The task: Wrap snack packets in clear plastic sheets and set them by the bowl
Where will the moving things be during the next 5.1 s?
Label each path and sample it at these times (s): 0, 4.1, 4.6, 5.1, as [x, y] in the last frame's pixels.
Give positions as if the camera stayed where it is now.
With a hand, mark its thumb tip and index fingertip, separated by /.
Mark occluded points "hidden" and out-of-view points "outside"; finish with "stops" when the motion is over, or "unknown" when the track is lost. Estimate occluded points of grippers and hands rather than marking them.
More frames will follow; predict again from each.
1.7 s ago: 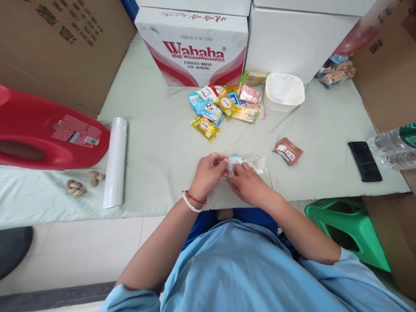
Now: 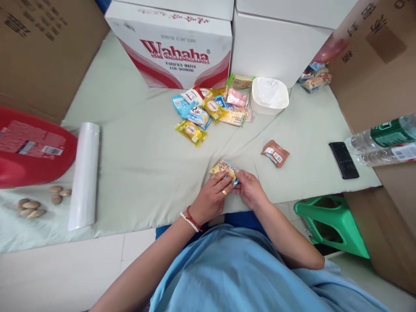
blue and yellow snack packet in clear wrap: [224, 172] [321, 90] stops
right hand: [234, 170]/[232, 176] [278, 95]/[281, 89] [281, 93]/[281, 92] [290, 99]/[293, 96]

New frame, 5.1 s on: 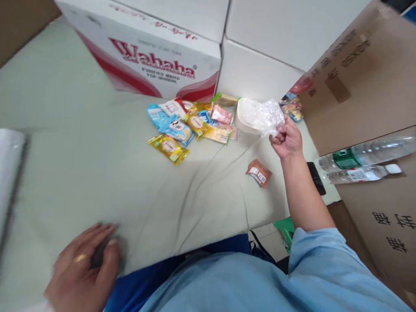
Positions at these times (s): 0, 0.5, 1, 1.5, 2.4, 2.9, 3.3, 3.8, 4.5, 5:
clear plastic sheet: [266, 117] [196, 193] [189, 213] [193, 215] [192, 200] [200, 202] [208, 202] [195, 205] [195, 208] [198, 208]
left hand: [122, 233]/[122, 224] [194, 198]/[189, 202] [187, 209]/[184, 212] [182, 215]/[176, 213] [179, 208]/[175, 206] [166, 188]/[168, 203] [160, 191]/[158, 207] [174, 202]/[170, 206] [162, 207]/[170, 208] [157, 211]/[174, 206]
right hand: [276, 122]/[279, 119] [207, 201]/[209, 188] [198, 211]/[203, 205] [198, 214]/[207, 206] [222, 199]/[222, 195] [225, 196]/[228, 195] [246, 195]/[248, 194] [202, 190]/[203, 182] [173, 191]/[174, 183] [174, 195]/[176, 188]

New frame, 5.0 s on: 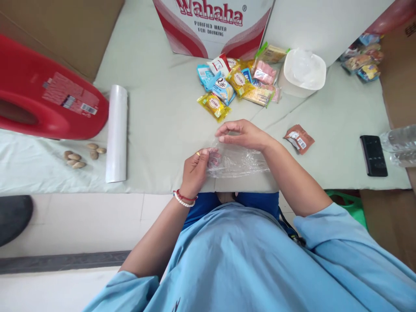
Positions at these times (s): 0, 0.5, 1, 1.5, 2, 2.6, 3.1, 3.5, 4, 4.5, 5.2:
clear plastic sheet: [235, 159] [221, 153] [226, 155] [228, 164] [240, 147] [231, 160] [234, 163] [242, 150] [243, 149] [243, 153] [246, 153]
left hand: [208, 148]/[216, 153] [202, 134]/[209, 144] [213, 142]/[219, 148] [226, 149]/[223, 155] [208, 134]/[204, 137] [211, 162]/[196, 151] [234, 146]/[225, 135] [212, 132]/[208, 131] [209, 129]/[200, 123] [227, 127]/[215, 116] [214, 140]/[220, 139]
right hand: [219, 140]/[219, 136] [235, 154]/[231, 157] [237, 153]/[232, 147] [229, 153]/[223, 156] [261, 178]/[253, 175] [252, 146]/[251, 145] [242, 147]/[239, 146] [264, 137]/[266, 139] [270, 133]/[268, 135] [269, 137]/[267, 138] [273, 142]/[276, 125]

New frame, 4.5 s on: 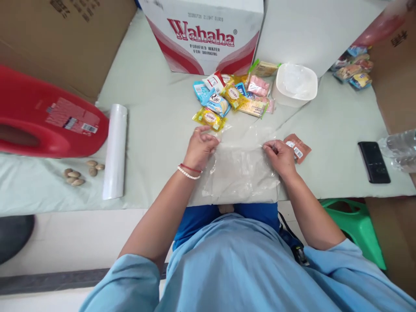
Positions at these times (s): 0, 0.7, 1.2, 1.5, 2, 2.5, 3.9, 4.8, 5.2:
clear plastic sheet: [240, 163] [242, 163] [240, 163] [240, 163] [244, 164] [242, 164] [227, 175] stops
green-edged cracker packet: [252, 107] [252, 107] [252, 107] [252, 107] [252, 107] [252, 107] [252, 107] [224, 157] [224, 164]
left hand: [221, 139]/[210, 128] [210, 151]/[217, 150] [212, 161]/[207, 142] [205, 161]/[202, 145] [218, 153]/[221, 145] [195, 148]/[201, 146] [207, 151]/[200, 134] [204, 149]/[201, 134] [203, 149]/[200, 134]
right hand: [265, 146]/[263, 147] [268, 153]/[269, 136] [271, 176]/[267, 167] [219, 161]/[214, 155] [199, 187]/[196, 170] [200, 183]/[197, 165] [255, 127]/[257, 112] [234, 166]/[227, 155] [232, 171]/[227, 157]

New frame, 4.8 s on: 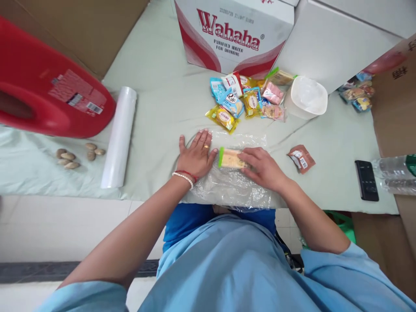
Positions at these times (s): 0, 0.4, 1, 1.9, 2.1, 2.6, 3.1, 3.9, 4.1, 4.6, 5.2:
green-edged cracker packet: [236, 159] [233, 166] [241, 163] [252, 158] [229, 165] stops
green-edged cracker packet: [281, 77] [281, 77] [281, 77] [281, 77] [281, 77] [281, 77] [278, 77] [227, 161] [227, 166] [225, 165] [228, 160]
left hand: [215, 149]/[212, 133] [214, 148]/[212, 133] [214, 148]/[212, 133] [215, 147]/[213, 131] [213, 143]/[212, 129] [205, 150]/[208, 135] [206, 149]/[206, 136] [207, 151]/[208, 135] [207, 151]/[208, 136] [207, 151]/[208, 135] [208, 146]/[210, 132]
right hand: [243, 169]/[237, 158] [239, 174]/[236, 160] [259, 149]/[257, 157] [250, 167]/[247, 151] [229, 173]/[225, 159] [228, 176]/[224, 161] [287, 80]/[286, 77] [236, 165]/[235, 160] [229, 177]/[227, 163] [230, 172]/[223, 158] [233, 167]/[227, 152]

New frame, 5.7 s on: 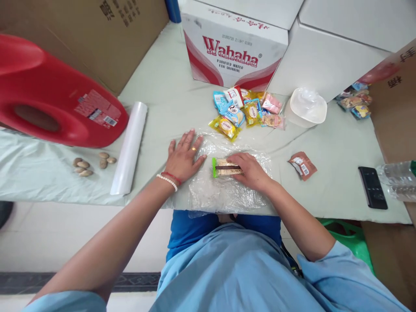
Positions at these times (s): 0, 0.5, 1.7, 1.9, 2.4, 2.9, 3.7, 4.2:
clear plastic sheet: [229, 179] [230, 180] [233, 166] [236, 167] [235, 168] [230, 174] [230, 175] [245, 173]
green-edged cracker packet: [230, 177] [230, 177] [230, 177] [238, 176] [241, 178] [229, 178] [230, 176] [235, 174]
green-edged cracker packet: [229, 167] [234, 169] [236, 172] [237, 171] [240, 174] [231, 175] [230, 173] [236, 172]
left hand: [204, 158]/[202, 139] [200, 212]/[201, 184] [178, 171]/[179, 160] [229, 179]/[239, 172] [233, 172]/[236, 172] [214, 163]/[216, 144] [214, 174]/[211, 163] [226, 172]/[225, 175]
right hand: [233, 176]/[225, 164] [243, 186]/[238, 170] [265, 149]/[261, 145] [241, 145]/[240, 139] [245, 160]/[243, 162] [241, 181]/[235, 184] [235, 196]/[225, 183] [234, 191]/[223, 181]

